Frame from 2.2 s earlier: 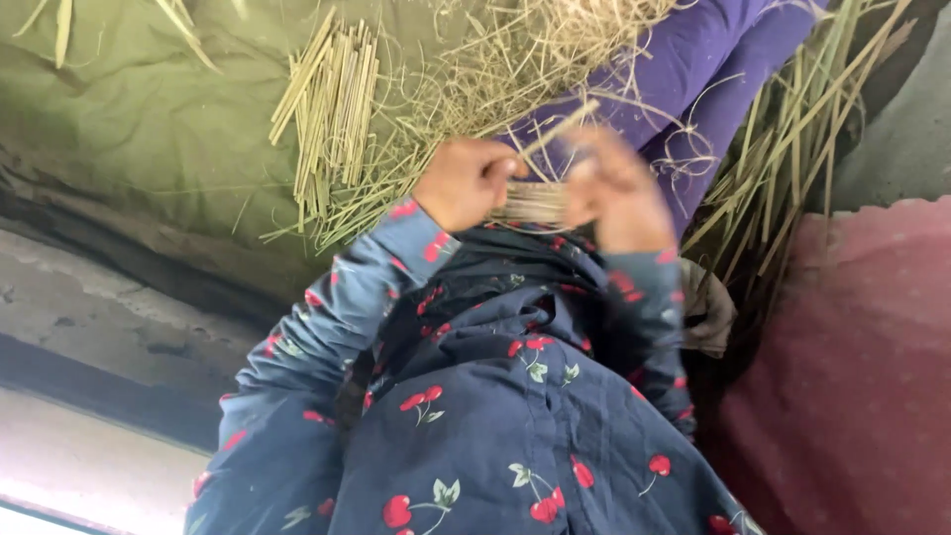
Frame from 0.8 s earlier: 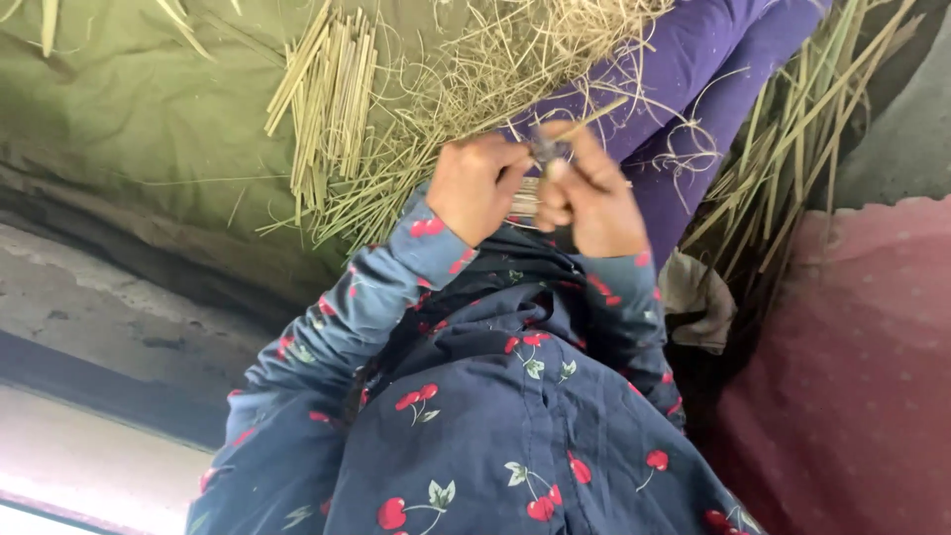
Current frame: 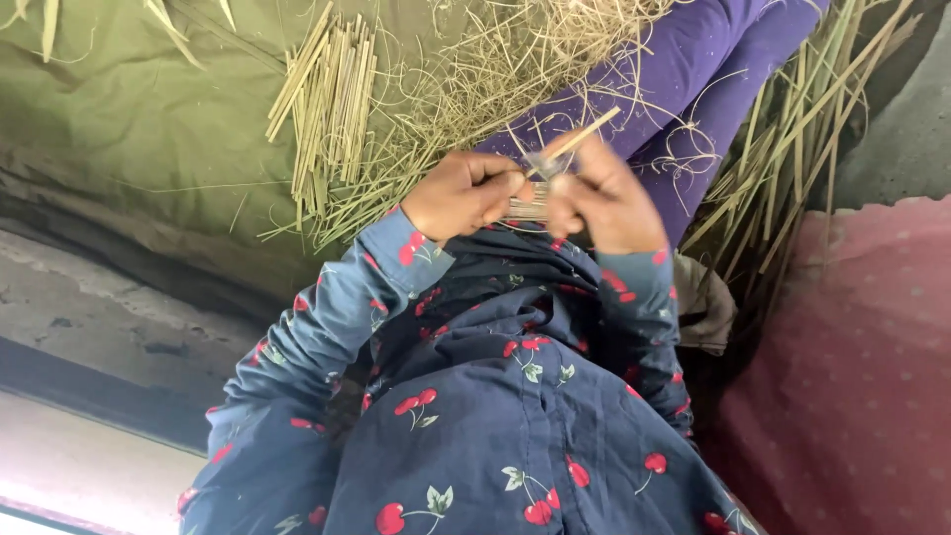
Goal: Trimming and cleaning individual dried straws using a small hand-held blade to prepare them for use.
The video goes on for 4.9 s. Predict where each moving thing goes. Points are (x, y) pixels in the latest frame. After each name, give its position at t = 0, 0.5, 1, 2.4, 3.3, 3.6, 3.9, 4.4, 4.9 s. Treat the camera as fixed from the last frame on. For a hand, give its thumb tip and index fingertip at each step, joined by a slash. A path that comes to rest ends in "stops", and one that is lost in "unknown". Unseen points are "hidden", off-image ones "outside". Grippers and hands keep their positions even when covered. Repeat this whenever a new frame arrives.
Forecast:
small knife with dark handle: (547, 172) (620, 178) (707, 185) (542, 172) (589, 158) (612, 157) (593, 152) (591, 153) (581, 154)
short thin dried straw: (572, 141) (568, 142) (568, 160) (577, 143) (561, 150) (550, 187) (546, 155) (553, 155) (541, 146)
left hand: (514, 178)/(523, 199) (520, 176)/(531, 195) (517, 195)/(519, 221) (527, 179)/(526, 205) (537, 154)/(553, 147) (584, 217)/(554, 185) (552, 213)/(532, 195) (553, 209)/(538, 186) (526, 160)/(553, 138)
right hand: (557, 180)/(541, 151) (652, 167)/(621, 107) (757, 113)/(722, 105) (546, 179)/(540, 171) (569, 174)/(580, 105) (637, 130)/(637, 108) (654, 115)/(632, 93) (629, 146)/(607, 108) (579, 177)/(602, 112)

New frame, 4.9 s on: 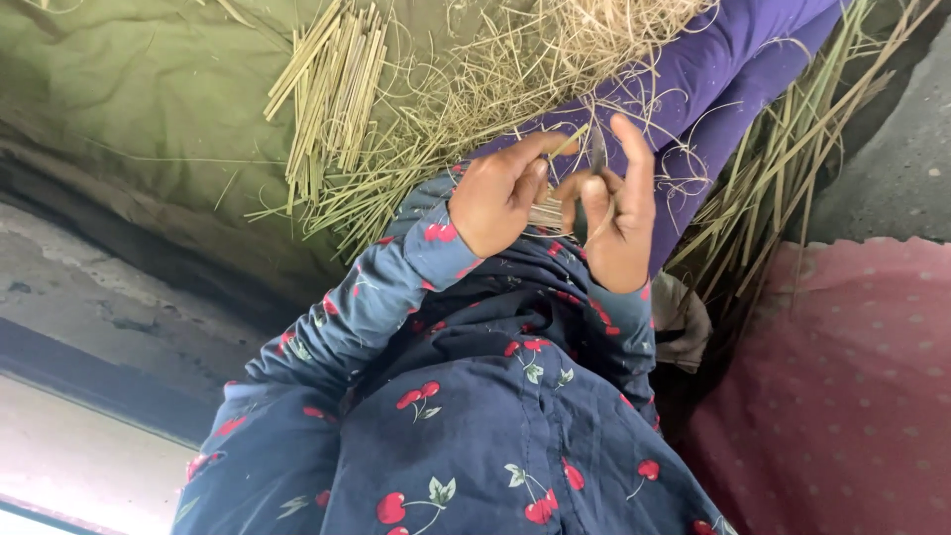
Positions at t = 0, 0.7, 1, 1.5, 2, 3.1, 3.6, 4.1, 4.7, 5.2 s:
small knife with dark handle: (597, 160) (552, 164) (550, 165) (546, 168) (545, 169) (545, 174) (558, 170) (632, 160) (604, 188) (620, 195)
short thin dried straw: (556, 150) (551, 159) (550, 159) (547, 163) (546, 165) (542, 160) (537, 171) hidden hidden hidden
left hand: (540, 162)/(569, 143) (555, 174)/(559, 176) (549, 175)/(556, 166) (545, 177)/(553, 155) (541, 182)/(550, 169) (544, 175)/(549, 163) (551, 171)/(542, 178) (434, 85)/(444, 81) (454, 142)/(448, 132) (520, 200)/(511, 193)
right hand: (594, 183)/(621, 122) (556, 192)/(574, 138) (554, 194)/(567, 138) (549, 193)/(563, 137) (549, 199)/(556, 143) (548, 198)/(559, 138) (560, 188)/(560, 140) (600, 166)/(613, 125) (574, 201)/(579, 167) (602, 202)/(610, 174)

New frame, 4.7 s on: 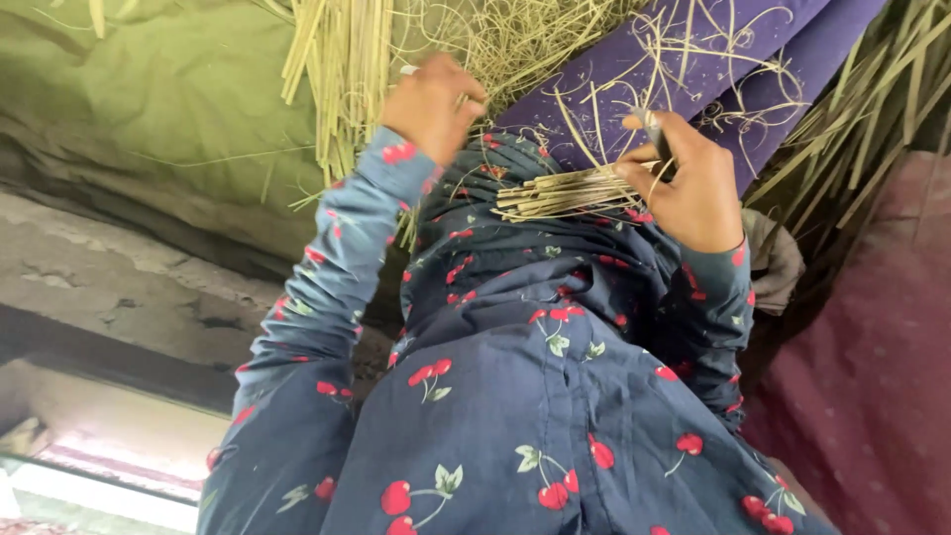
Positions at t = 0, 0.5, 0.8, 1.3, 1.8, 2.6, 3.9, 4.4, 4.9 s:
small knife with dark handle: (660, 144) (681, 149) (723, 144) (755, 149) (713, 134) (743, 98) (721, 89) (703, 82) (703, 87)
long flat dried straw: hidden (603, 156) (610, 147) (612, 147) (523, 191) (658, 118) (643, 135) (639, 115) (642, 117)
pale dried straw: hidden hidden (624, 101) (623, 132) hidden hidden hidden hidden hidden
left hand: (479, 103)/(471, 92) (560, 165)/(548, 160) (586, 153)/(593, 139) (528, 86)/(532, 64) (504, 66)/(492, 59) (613, 164)/(631, 121) (600, 174)/(622, 136) (581, 158)/(608, 123) (589, 158)/(610, 119)
right hand: (622, 163)/(628, 122) (658, 159)/(667, 124) (708, 150)/(697, 117) (741, 159)/(752, 104) (719, 165)/(710, 144) (690, 87)/(691, 127) (676, 88)/(671, 109) (644, 83)/(654, 109) (652, 78)/(658, 124)

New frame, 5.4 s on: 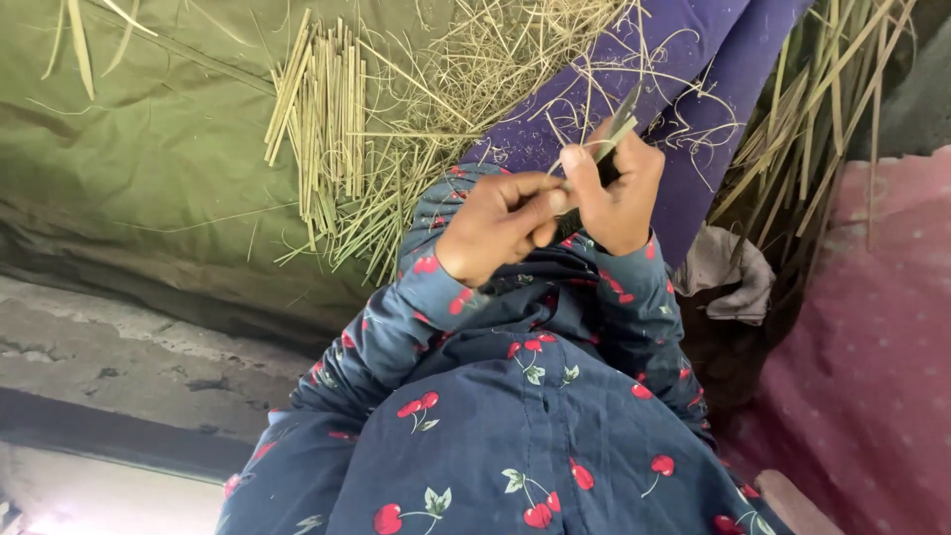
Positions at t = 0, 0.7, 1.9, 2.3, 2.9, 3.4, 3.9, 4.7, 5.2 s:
small knife with dark handle: (618, 125) (578, 171) (687, 136) (628, 143) (723, 158) (603, 164) (609, 133) (619, 144) (649, 167)
long flat dried straw: (591, 158) (631, 109) (576, 84) (576, 69) (564, 86) (651, 104) (550, 44) (554, 71) (609, 87)
split-off straw strip: hidden (633, 97) (573, 121) stops
left hand: (559, 196)/(575, 189) (558, 202)/(566, 225) (550, 147)/(559, 151) (529, 136)/(552, 142) (536, 158)/(553, 138) (598, 207)/(574, 149) (574, 168)/(580, 149) (580, 191)/(583, 166) (599, 208)/(599, 185)
right hand: (575, 139)/(583, 162) (560, 178)/(570, 217) (665, 160)/(672, 149) (602, 166)/(626, 149) (705, 183)/(696, 126) (665, 133)/(619, 96) (687, 143)/(756, 84) (668, 155)/(778, 83) (672, 149)/(647, 107)

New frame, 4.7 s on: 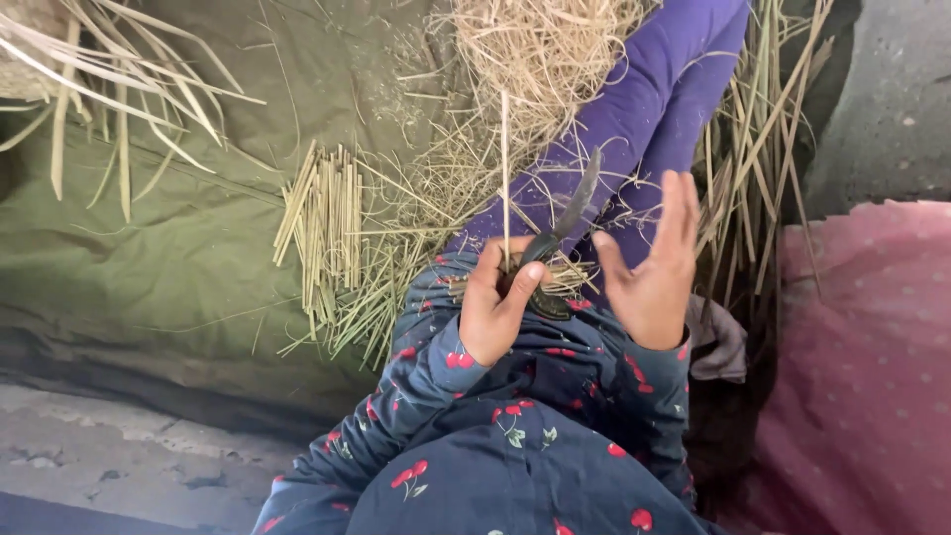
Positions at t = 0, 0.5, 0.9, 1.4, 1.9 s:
small knife with dark handle: (563, 226) (591, 242) (623, 228) (549, 227) (548, 220)
long flat dried straw: (505, 175) (551, 183) (582, 168) (595, 170) (573, 184)
left hand: (537, 265)/(538, 245) (557, 278)/(555, 259) (525, 255)/(541, 240) (514, 246)/(514, 240) (513, 261)/(511, 259)
right hand: (601, 231)/(671, 174) (603, 227)/(580, 196) (641, 209)/(615, 207) (549, 229)/(533, 217) (548, 221)/(544, 217)

